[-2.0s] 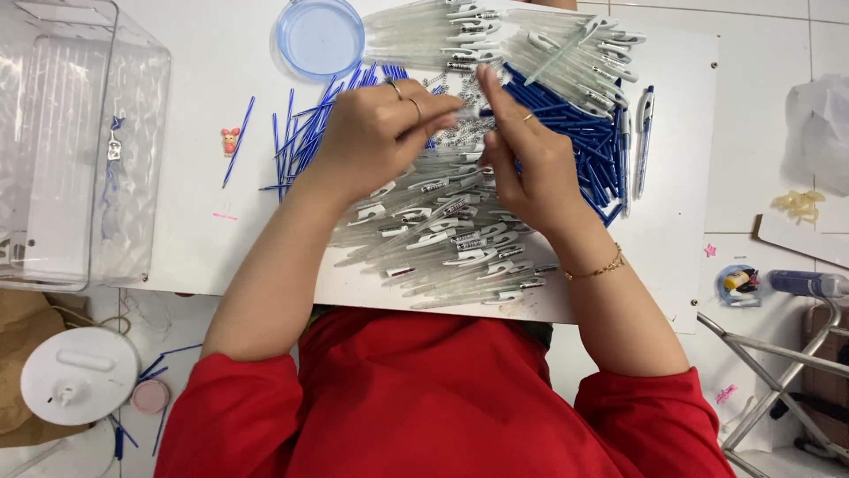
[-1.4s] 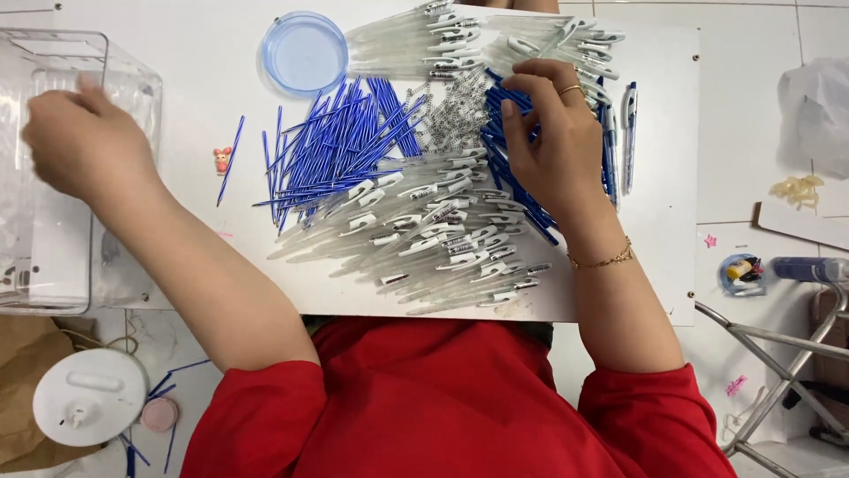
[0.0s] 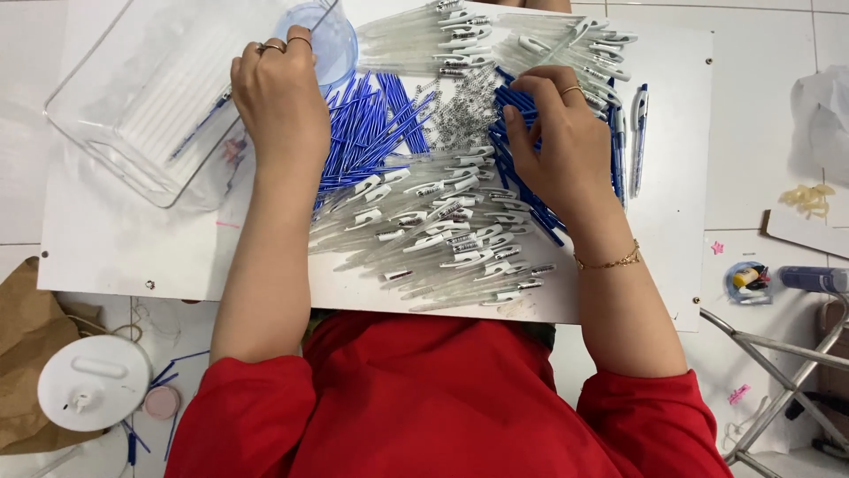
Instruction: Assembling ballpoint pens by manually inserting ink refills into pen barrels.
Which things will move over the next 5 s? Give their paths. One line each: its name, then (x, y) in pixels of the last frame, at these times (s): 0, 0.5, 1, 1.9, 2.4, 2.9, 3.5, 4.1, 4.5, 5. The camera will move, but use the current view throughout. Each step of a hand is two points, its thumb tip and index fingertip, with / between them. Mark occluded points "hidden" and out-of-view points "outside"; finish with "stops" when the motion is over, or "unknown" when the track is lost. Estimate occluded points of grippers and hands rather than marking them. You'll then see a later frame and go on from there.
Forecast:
blue ink refill: hidden hidden hidden (360, 75) (429, 90) (423, 86) (429, 116) (440, 78) (474, 97) (493, 121)
small metal spring: hidden hidden hidden hidden (475, 118) (474, 111) (466, 138) hidden hidden hidden
left hand: (300, 59)/(300, 41) (319, 41)/(302, 9) (309, 67)/(300, 75) (365, 86)/(360, 83) (396, 75)/(406, 70) (388, 71)/(395, 65) (463, 145)/(465, 137) (432, 118)/(430, 121) (447, 135)/(445, 140) (455, 157)/(452, 159)
right hand: (513, 108)/(519, 90) (514, 105)/(520, 88) (527, 110)/(526, 108) (473, 140)/(467, 136) (480, 114)/(487, 103) (480, 116)/(476, 106) (467, 144)/(476, 108) (507, 171)/(513, 159) (562, 74)/(557, 84) (566, 73)/(557, 73)

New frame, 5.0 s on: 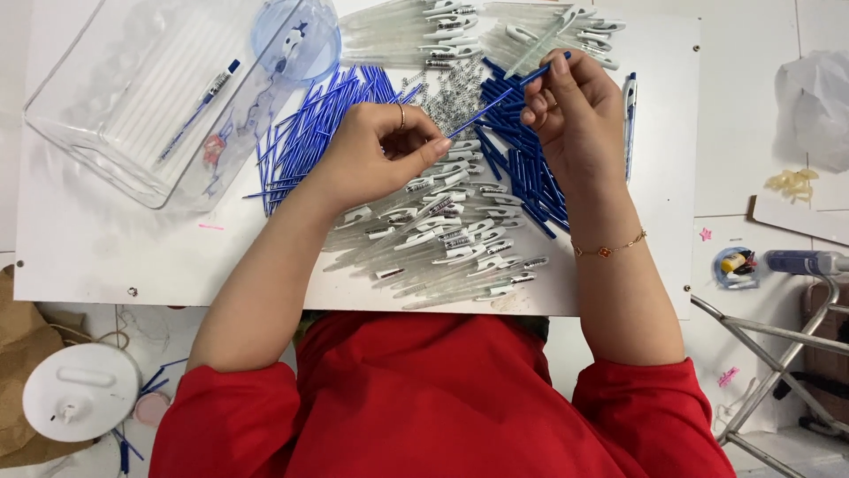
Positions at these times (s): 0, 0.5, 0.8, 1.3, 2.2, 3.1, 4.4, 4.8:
blue ink refill: (483, 112) (482, 112) (483, 113) (479, 107) (521, 78) (533, 71) (433, 116) hidden
dark blue pen plunger: (544, 69) (545, 69) (544, 72) (539, 72) (573, 58) (614, 48) hidden hidden
clear pen barrel with white clip: hidden hidden hidden hidden (438, 111) (428, 105) (435, 115) (313, 112)
left hand: (444, 150)/(441, 152) (443, 149)/(442, 149) (443, 151)/(442, 152) (387, 79)/(439, 98) (422, 141)/(424, 131) (416, 121)/(409, 108) (430, 129)/(427, 113) (162, 8)/(149, 0)
right hand: (557, 61)/(547, 61) (556, 62)/(548, 64) (555, 67)/(545, 65) (552, 69)/(543, 62) (591, 56)/(584, 46) (632, 47)/(622, 37) (487, 107)/(478, 79) (548, 72)/(557, 55)

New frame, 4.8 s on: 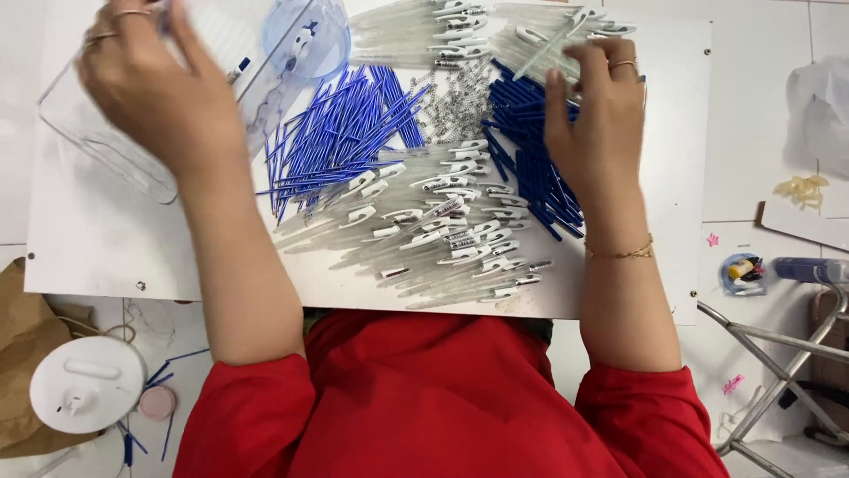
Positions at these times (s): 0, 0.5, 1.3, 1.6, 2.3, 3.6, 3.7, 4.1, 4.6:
clear pen barrel with white clip: (323, 111) (174, 108) stops
blue ink refill: hidden hidden hidden hidden (398, 107) (334, 33) (338, 36) (366, 65) (367, 75)
blue ink refill: hidden hidden hidden hidden hidden (328, 30) (331, 34) (361, 65) (362, 75)
left hand: (169, 4)/outside (374, 100)/(372, 85) (404, 162)/(400, 155) (371, 120)/(370, 109) (381, 113)/(373, 113) (352, 51)/(345, 54) (356, 54)/(350, 56) (367, 61)/(362, 60) (363, 63)/(359, 63)
right hand: (554, 72)/(562, 54) (517, 132)/(519, 114) (511, 102)/(507, 97) (491, 124)/(457, 90) (481, 114)/(473, 104) (434, 147)/(432, 138) (430, 152)/(428, 142) stops

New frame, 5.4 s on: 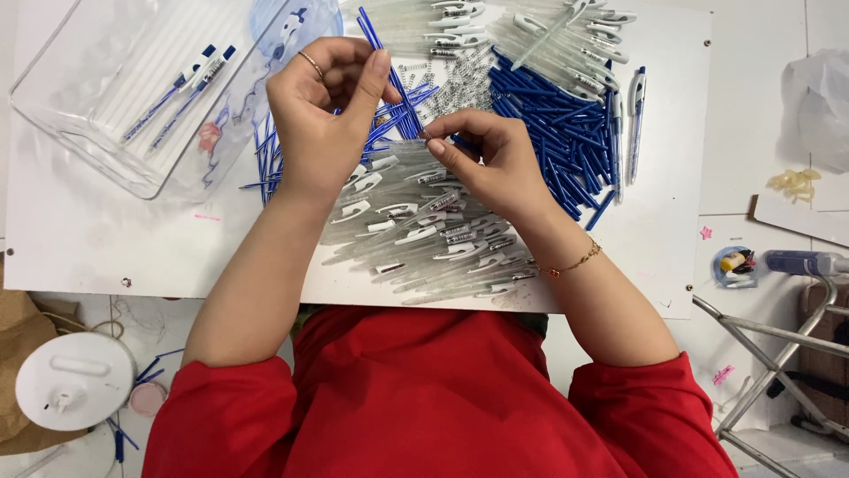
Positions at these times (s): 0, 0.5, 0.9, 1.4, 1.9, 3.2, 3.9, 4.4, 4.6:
blue ink refill: (391, 74) (381, 67) (415, 56) (527, 63) (433, 63) (458, 90) (486, 115) (487, 126) (488, 130)
blue ink refill: (387, 77) (417, 101) (366, 56) hidden hidden hidden hidden hidden hidden
dark blue pen plunger: (466, 143) (476, 134) hidden hidden hidden (468, 130) (515, 87) (553, 72) (547, 82)
small metal spring: (424, 137) (435, 121) hidden hidden hidden hidden hidden hidden hidden
left hand: (389, 63)/(381, 64) (421, 93)/(415, 88) (378, 69)/(368, 68) (382, 72)/(369, 55) (455, 162)/(440, 64) (455, 136)/(456, 123) (449, 165)/(455, 155) (444, 174)/(452, 164) (442, 169)/(452, 161)
right hand: (430, 150)/(426, 139) (441, 137)/(438, 124) (462, 127)/(459, 110) (468, 127)/(470, 114) (457, 137)/(457, 119) (453, 142)/(452, 125) (520, 84)/(503, 84) (572, 58)/(555, 58) (560, 61)/(541, 106)

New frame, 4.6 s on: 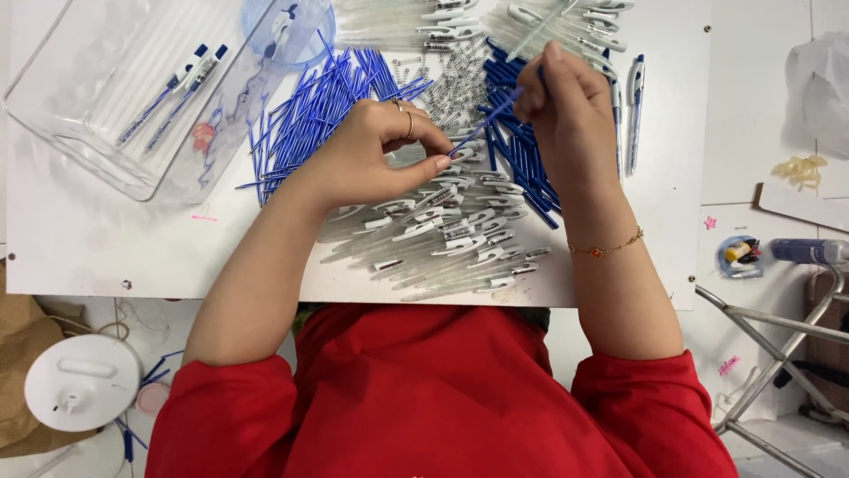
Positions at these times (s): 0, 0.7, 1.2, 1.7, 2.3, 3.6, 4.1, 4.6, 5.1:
blue ink refill: (484, 123) (479, 121) (478, 125) (465, 139) (665, 14) (534, 99) (537, 86) (531, 78) (525, 100)
clear pen barrel with white clip: (544, 27) (544, 27) (544, 27) (544, 27) (544, 27) (400, 55) (408, 56) (410, 52) (428, 75)
left hand: (438, 164)/(448, 156) (422, 143)/(432, 144) (422, 144)/(430, 147) (434, 151)/(445, 145) (493, 39)/(492, 42) (344, 51)/(327, 45) (343, 52)/(325, 40) (347, 56)/(327, 43) (369, 67)/(358, 62)
right hand: (556, 50)/(537, 97) (526, 77)/(522, 130) (521, 80)/(543, 140) (491, 105)/(508, 150) (684, 7)/(669, 71) (585, 68)/(605, 128) (590, 57)/(599, 117) (585, 56)/(594, 117) (573, 66)/(590, 123)

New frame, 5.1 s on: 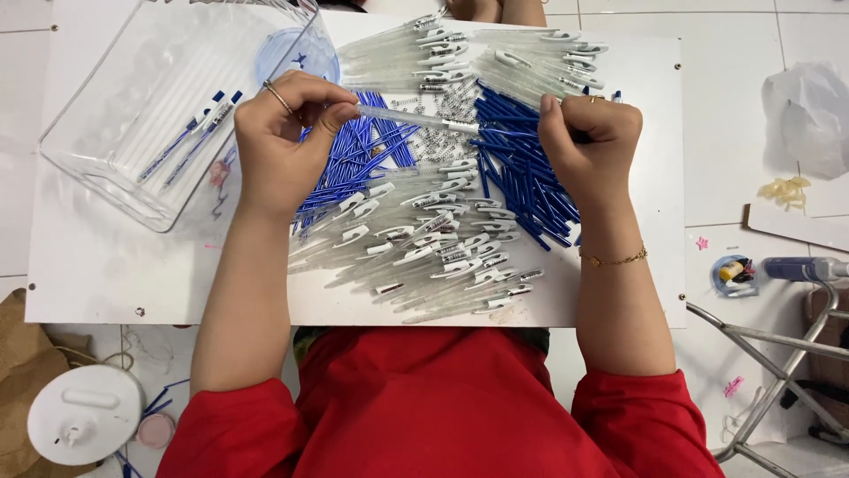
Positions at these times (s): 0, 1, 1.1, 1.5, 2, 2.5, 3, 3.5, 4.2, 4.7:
clear pen barrel with white clip: (411, 118) (270, 88) (251, 83) stops
clear pen barrel with white clip: hidden hidden hidden hidden (555, 82) (456, 139) (480, 126) (487, 139) stops
blue ink refill: hidden hidden hidden hidden hidden (333, 96) (339, 86) (377, 119) (382, 122) (377, 143)
left hand: (363, 109)/(353, 105) (236, 56)/(241, 51) (165, 68)/(157, 60) (188, 118)/(189, 114) (332, 94)/(337, 72) (380, 147)/(374, 146) (355, 100)/(343, 97) (375, 119)/(366, 111) (383, 126)/(375, 115) (418, 157)/(410, 151)
right hand: (548, 104)/(566, 154) (573, 81)/(574, 66) (572, 77)/(575, 64) (546, 94)/(544, 77) (558, 80)/(553, 71) (460, 145)/(458, 133) (471, 134)/(470, 122) (448, 157)/(453, 153) (450, 154)/(454, 150) (442, 158)/(446, 152)

